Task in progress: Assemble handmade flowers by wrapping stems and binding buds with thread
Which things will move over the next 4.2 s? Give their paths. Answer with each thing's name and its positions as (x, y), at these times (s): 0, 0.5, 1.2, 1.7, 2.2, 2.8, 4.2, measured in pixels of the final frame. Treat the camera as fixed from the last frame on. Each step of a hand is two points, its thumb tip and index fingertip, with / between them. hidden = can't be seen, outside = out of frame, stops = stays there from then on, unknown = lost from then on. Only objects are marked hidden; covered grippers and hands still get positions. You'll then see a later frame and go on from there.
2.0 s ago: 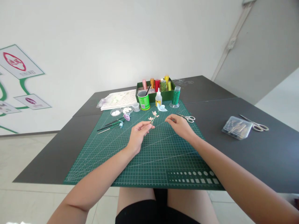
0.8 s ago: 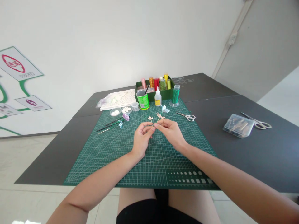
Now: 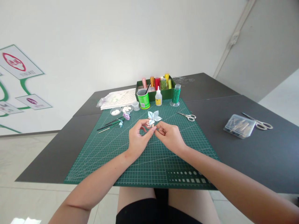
handmade flower sprig with blue blossom and pink bud: (153, 121) (153, 122) (154, 121) (157, 119) (157, 117) (161, 132) (155, 118)
left hand: (154, 127)/(152, 124) (153, 127)/(151, 121) (156, 129)/(155, 129) (157, 127)/(155, 124) (154, 124)/(153, 130) (155, 135)/(156, 136) (153, 126)/(154, 125)
right hand: (155, 130)/(159, 134) (155, 129)/(157, 133) (155, 131)/(158, 134) (154, 125)/(158, 130) (156, 125)/(156, 129) (160, 124)/(160, 129) (156, 125)/(160, 126)

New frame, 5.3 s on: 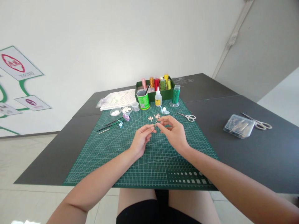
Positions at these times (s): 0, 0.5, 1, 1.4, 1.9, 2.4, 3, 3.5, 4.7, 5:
handmade flower sprig with blue blossom and pink bud: (158, 118) (159, 119) (157, 117) (156, 117) (162, 123) (171, 137) (179, 144) (158, 116) (157, 117) (157, 119)
left hand: (155, 127)/(156, 127) (158, 129)/(158, 129) (156, 127)/(157, 127) (153, 125)/(153, 125) (155, 130)/(156, 130) (158, 140)/(162, 144) (164, 146)/(169, 143) (154, 127)/(155, 123) (157, 129)/(155, 125) (159, 131)/(156, 128)
right hand: (157, 123)/(158, 122) (158, 125)/(158, 126) (154, 128)/(153, 119) (156, 126)/(155, 127) (159, 129)/(157, 133) (162, 126)/(164, 129) (166, 132)/(168, 135) (160, 129)/(163, 134) (158, 126)/(156, 129) (159, 127)/(158, 130)

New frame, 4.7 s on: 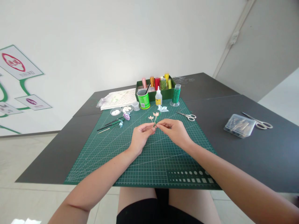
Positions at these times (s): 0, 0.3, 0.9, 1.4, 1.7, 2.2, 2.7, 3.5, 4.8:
handmade flower sprig with blue blossom and pink bud: (157, 116) (158, 118) (156, 117) (157, 117) (160, 119) (162, 133) (173, 143) (156, 117) (164, 135)
left hand: (157, 129)/(155, 124) (159, 130)/(156, 127) (158, 128)/(156, 126) (156, 125)/(157, 126) (155, 126)/(156, 127) (156, 134)/(158, 136) (160, 140)/(163, 139) (153, 125)/(154, 125) (159, 135)/(160, 136)
right hand: (158, 126)/(156, 128) (159, 126)/(158, 129) (158, 126)/(157, 130) (158, 126)/(158, 130) (158, 128)/(157, 132) (159, 127)/(162, 131) (162, 133)/(162, 136) (158, 127)/(153, 119) (161, 128)/(162, 132)

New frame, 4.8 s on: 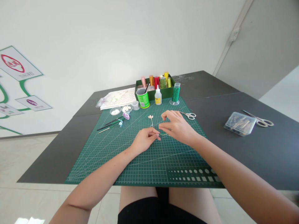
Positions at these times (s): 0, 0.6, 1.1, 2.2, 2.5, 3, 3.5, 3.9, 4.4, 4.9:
handmade flower sprig with blue blossom and pink bud: (164, 134) (178, 146) (159, 119) (158, 119) (156, 116) (159, 118) (164, 122) (166, 124) (160, 120) (162, 120)
left hand: (158, 134)/(160, 135) (164, 143)/(168, 140) (154, 125)/(155, 125) (154, 126)/(154, 125) (154, 126)/(154, 125) (157, 128)/(156, 130) (159, 129)/(161, 130) (163, 132)/(163, 131) (158, 127)/(158, 131) (158, 128)/(158, 132)
right hand: (160, 127)/(162, 131) (165, 136)/(166, 138) (165, 120)/(166, 122) (154, 137)/(156, 139) (159, 125)/(159, 128) (155, 128)/(157, 128) (157, 128)/(160, 126) (158, 129)/(158, 125) (158, 130)/(153, 121) (155, 130)/(157, 128)

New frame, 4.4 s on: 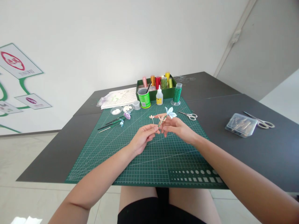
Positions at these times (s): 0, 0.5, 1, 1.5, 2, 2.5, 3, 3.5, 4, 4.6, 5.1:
handmade flower sprig with blue blossom and pink bud: (163, 120) (164, 121) (161, 119) (165, 125) (173, 139) (172, 141) (175, 141) (180, 147) (177, 137) (164, 122) (158, 116)
green thread spool: (178, 94) (178, 94) (178, 94) (178, 94) (178, 94) (178, 94) (178, 94) (178, 94) (178, 94) (176, 95) (171, 95)
left hand: (160, 127)/(160, 131) (160, 128)/(160, 132) (157, 125)/(156, 126) (159, 130)/(159, 131) (161, 139)/(164, 141) (164, 142)/(165, 146) (164, 142)/(165, 146) (167, 145)/(168, 140) (164, 138)/(167, 138) (159, 128)/(159, 127) (154, 124)/(155, 122)
right hand: (160, 130)/(155, 121) (157, 130)/(159, 128) (156, 128)/(157, 129) (161, 127)/(159, 130) (163, 128)/(163, 132) (164, 138)/(163, 141) (166, 132)/(166, 136) (167, 135)/(168, 137) (168, 127)/(170, 128) (177, 95)/(184, 89) (169, 97)/(170, 91)

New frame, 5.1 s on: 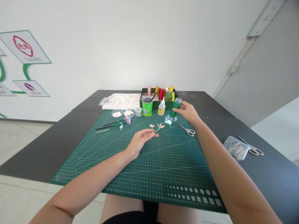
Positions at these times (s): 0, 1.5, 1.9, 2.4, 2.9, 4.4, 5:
handmade flower sprig with blue blossom and pink bud: (160, 127) (158, 125) (156, 123) (156, 123) (153, 118) (164, 129) (162, 127)
green thread spool: (175, 109) (173, 120) stops
left hand: (155, 134)/(156, 132) (154, 132)/(154, 131) (152, 131)/(153, 129) (152, 130)/(152, 129) (150, 128)/(149, 127) (159, 136)/(159, 135) (158, 136)/(157, 135)
right hand: (172, 110)/(173, 105) (177, 123)/(178, 125) (179, 107)/(178, 109) (203, 50)/(202, 53) unknown

